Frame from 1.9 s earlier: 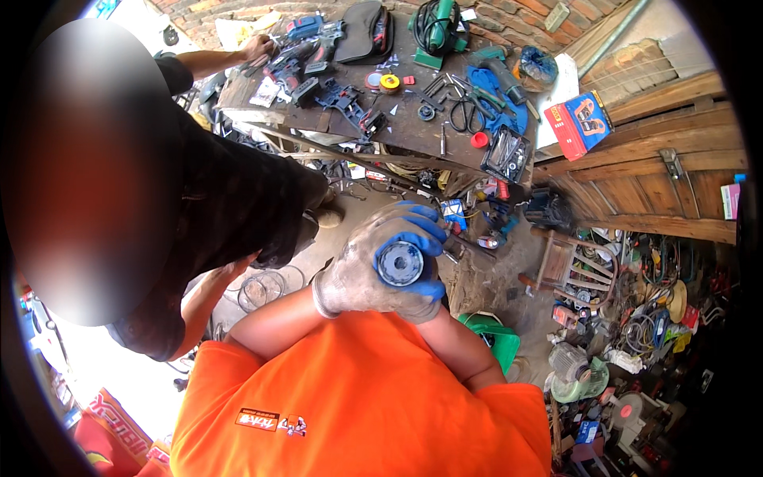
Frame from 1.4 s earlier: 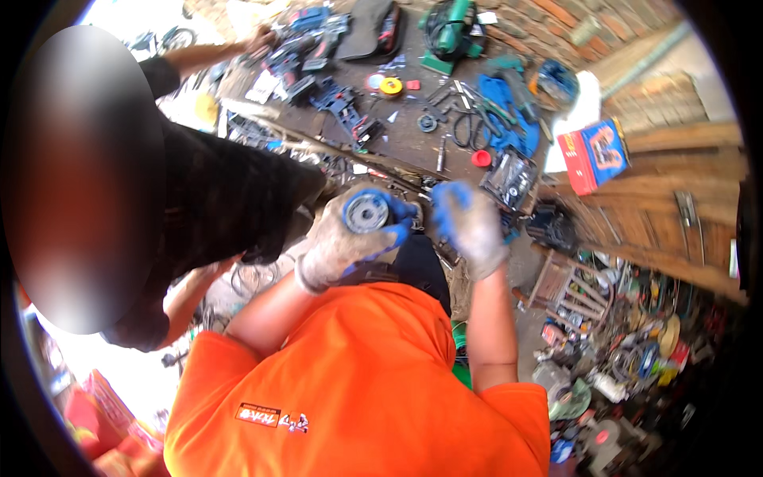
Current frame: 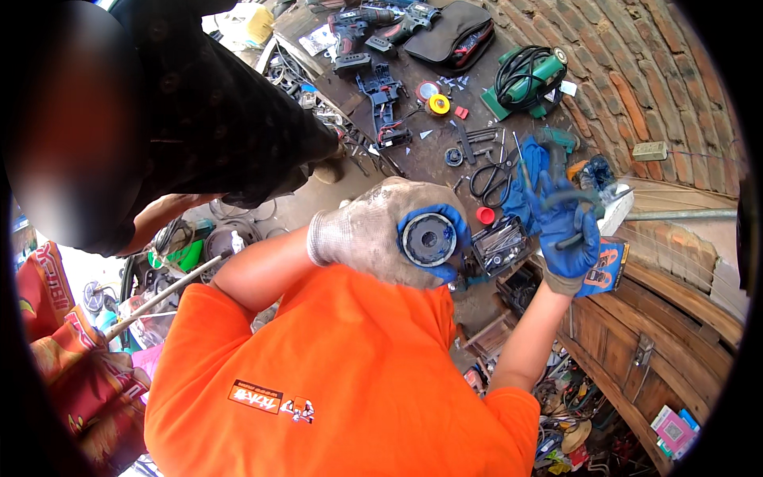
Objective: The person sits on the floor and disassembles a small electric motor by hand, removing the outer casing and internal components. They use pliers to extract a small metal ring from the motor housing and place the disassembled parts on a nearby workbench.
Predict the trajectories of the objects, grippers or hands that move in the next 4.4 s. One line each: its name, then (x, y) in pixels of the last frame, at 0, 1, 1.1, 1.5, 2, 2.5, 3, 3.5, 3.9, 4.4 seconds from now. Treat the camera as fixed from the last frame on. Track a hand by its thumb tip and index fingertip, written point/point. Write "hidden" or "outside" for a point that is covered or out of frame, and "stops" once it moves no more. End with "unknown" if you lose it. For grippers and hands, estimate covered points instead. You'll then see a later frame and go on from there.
round metal gear housing: (428, 238) (412, 231) (413, 232) (408, 229) (398, 226) (388, 228) (398, 237) (389, 231) stops
green-handled needle-nose pliers: (533, 197) (473, 275) (469, 280) (457, 277) (448, 272) (445, 274) (441, 287) (442, 278) (434, 279) (445, 282)
dark metal disc with center hole: (428, 238) (414, 232) (416, 232) (410, 229) (399, 226) (389, 227) (400, 238) (391, 231) stops
left hand: (440, 284)/(460, 240) (413, 265)/(434, 209) (413, 268)/(434, 206) (414, 270)/(430, 206) (403, 265)/(422, 208) (397, 267)/(413, 214) (400, 270)/(417, 216) (401, 270)/(416, 218) (400, 268)/(416, 219) (399, 279)/(421, 228)
right hand: (593, 212)/(581, 196) (539, 307)/(548, 298) (539, 310)/(543, 298) (527, 320)/(535, 306) (522, 325)/(529, 313) (516, 321)/(520, 312) (507, 335)/(519, 314) (508, 327)/(515, 312) (500, 337)/(513, 320) (502, 325)/(508, 309)

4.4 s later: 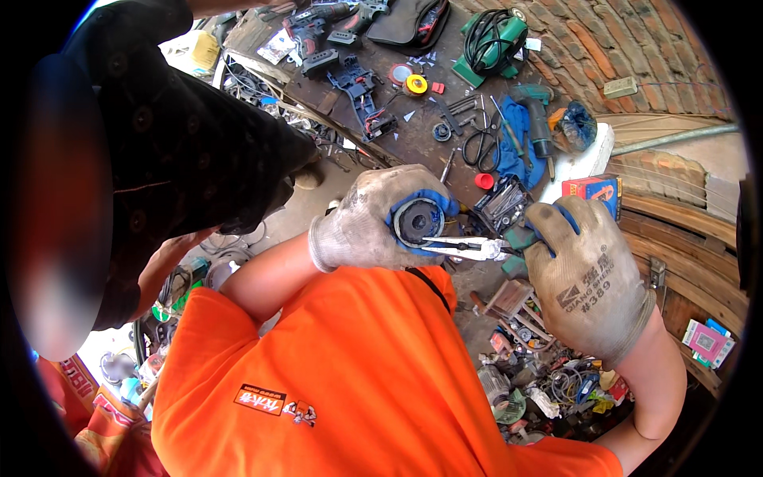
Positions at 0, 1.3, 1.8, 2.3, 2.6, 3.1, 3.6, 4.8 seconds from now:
round metal gear housing: (418, 222) (432, 218) (436, 209) (435, 207) (413, 206) (393, 210) (387, 211) (392, 215)
green-handled needle-nose pliers: (492, 249) (501, 221) (493, 218) (496, 216) (512, 206) (473, 159) (434, 155) (427, 157)
dark metal disc with center hole: (418, 222) (434, 218) (437, 209) (436, 207) (413, 206) (393, 210) (387, 211) (392, 215)
left hand: (437, 260)/(447, 206) (452, 262)/(451, 201) (464, 252)/(458, 199) (455, 249)/(456, 196) (434, 241)/(429, 199) (421, 237)/(413, 203) (415, 234)/(408, 203) (418, 238)/(407, 209)
right hand: (544, 276)/(546, 260) (546, 256)/(549, 234) (524, 252)/(533, 235) (524, 258)/(531, 234) (521, 246)/(530, 222) (483, 188)/(485, 177) (435, 181)/(421, 173) (431, 187)/(419, 172)

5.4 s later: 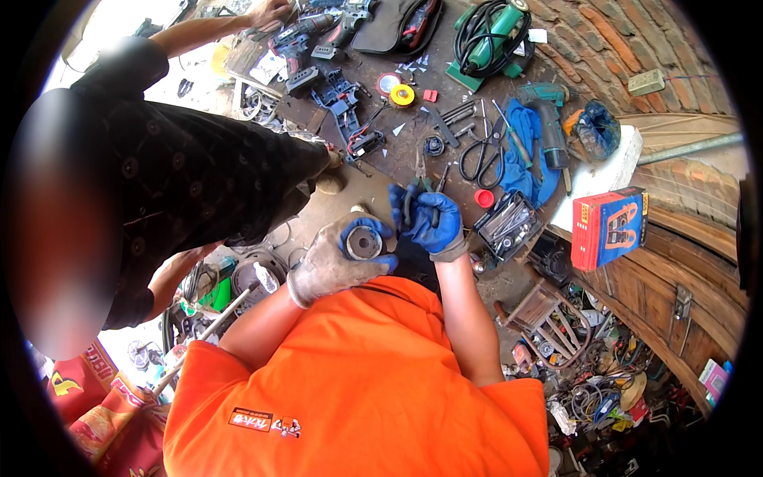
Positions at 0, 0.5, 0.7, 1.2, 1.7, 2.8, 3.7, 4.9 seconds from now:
round metal gear housing: (364, 243) (357, 241) (358, 243) (370, 265) (368, 278) (362, 269) (359, 270) (359, 256)
green-handled needle-nose pliers: (421, 172) (425, 194) (449, 253) (430, 287) (419, 290) (502, 246) (465, 163) (471, 178)
dark metal disc with center hole: (364, 243) (359, 240) (363, 241) (375, 260) (373, 273) (460, 211) (437, 143) (425, 148)
left hand: (389, 268)/(385, 239) (385, 267)/(380, 232) (384, 277)/(382, 229) (386, 302)/(396, 253) (383, 316)/(397, 271) (388, 309)/(391, 264) (382, 305)/(385, 257) (386, 291)/(385, 245)
right hand: (428, 198)/(415, 185) (431, 236)/(408, 229) (466, 291)/(465, 263) (481, 325)/(474, 296) (472, 325)/(452, 302) (516, 295)/(498, 276) (472, 191)/(474, 188) (499, 222)/(497, 208)

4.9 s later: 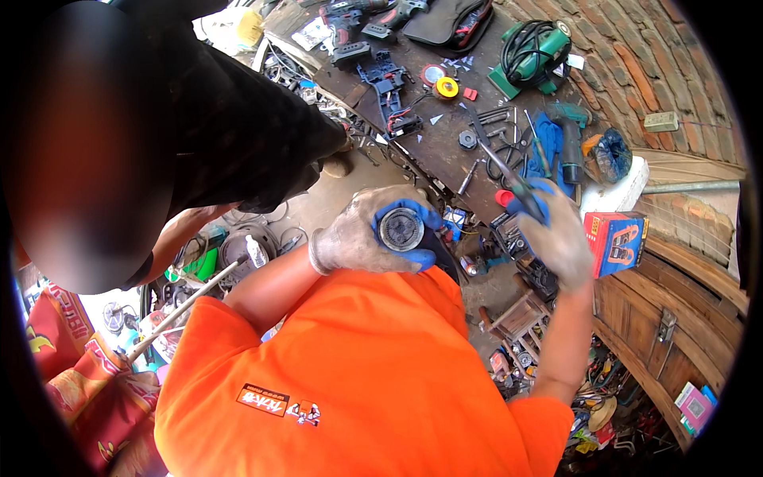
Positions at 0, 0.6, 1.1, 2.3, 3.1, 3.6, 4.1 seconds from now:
round metal gear housing: (401, 229) (421, 228) (423, 235) (399, 220) (406, 219) (420, 228) (422, 234)
green-handled needle-nose pliers: (507, 174) (479, 250) (471, 255) (489, 156) (496, 160) (484, 230) (476, 237)
left hand: (423, 267)/(430, 221) (439, 269)/(449, 220) (439, 276)/(451, 224) (421, 254)/(423, 213) (426, 254)/(429, 209) (430, 266)/(438, 222) (432, 271)/(439, 237)
right hand: (528, 218)/(525, 206) (521, 289)/(528, 262) (507, 292)/(517, 272) (505, 192)/(512, 179) (515, 198)/(521, 183) (534, 245)/(535, 234) (524, 255)/(526, 240)

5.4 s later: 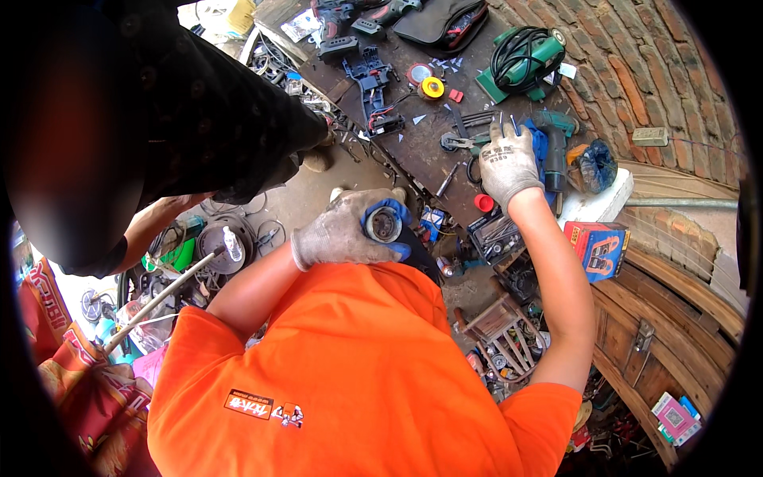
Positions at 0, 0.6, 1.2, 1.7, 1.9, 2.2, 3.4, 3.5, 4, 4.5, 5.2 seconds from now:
round metal gear housing: (383, 224) (385, 230) (388, 245) (389, 240) (388, 242) (380, 239) (386, 239) (386, 242) stops
green-handled needle-nose pliers: (469, 143) (448, 232) (430, 245) (476, 211) (508, 152) (480, 143) (447, 255) (443, 257) (432, 256) (434, 264) (433, 252)
left hand: (396, 260)/(403, 220) (389, 275)/(406, 233) (383, 295)/(417, 257) (387, 287)/(414, 250) (388, 289)/(412, 254) (383, 283)/(400, 250) (381, 286)/(410, 240) (380, 289)/(408, 243) (374, 298)/(404, 248) (376, 296)/(406, 251) (376, 293)/(399, 246)
right hand: (492, 162)/(494, 151) (502, 235)/(501, 227) (487, 240)/(481, 232) (523, 216)/(526, 207) (542, 176)/(538, 165) (507, 166)/(508, 157) (503, 279)/(497, 257) (500, 279)/(490, 256) (500, 274)/(476, 250) (495, 282)/(469, 253) (503, 268)/(472, 246)

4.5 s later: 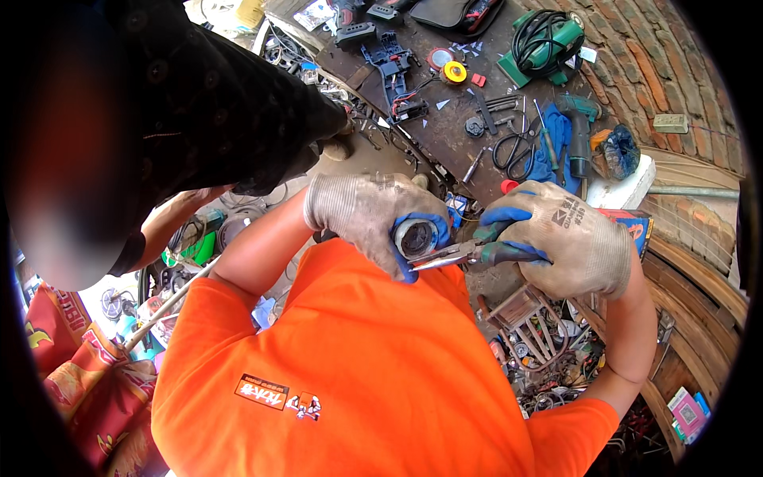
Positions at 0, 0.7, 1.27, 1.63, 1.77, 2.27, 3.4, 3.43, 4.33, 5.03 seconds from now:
round metal gear housing: (416, 238) (419, 234) (422, 236) (422, 242) (423, 242) (423, 229) (410, 209) (410, 212) (407, 216) (400, 222)
green-handled needle-nose pliers: (465, 252) (464, 240) (471, 240) (470, 242) (474, 243) (479, 245) (511, 147) (509, 145) (514, 145) (496, 136)
left hand: (407, 286)/(436, 239) (406, 282)/(428, 234) (412, 286)/(434, 234) (410, 286)/(430, 237) (411, 287)/(433, 237) (420, 275)/(437, 226) (428, 249)/(439, 205) (428, 250)/(439, 206) (426, 253)/(435, 209) (416, 255)/(427, 214)
right hand: (527, 270)/(500, 240) (533, 256)/(503, 233) (536, 259)/(509, 234) (523, 255)/(506, 234) (525, 256)/(507, 234) (527, 268)/(514, 243) (542, 174)/(543, 171) (540, 173)/(542, 169) (540, 169)/(542, 164) (516, 155)/(518, 146)

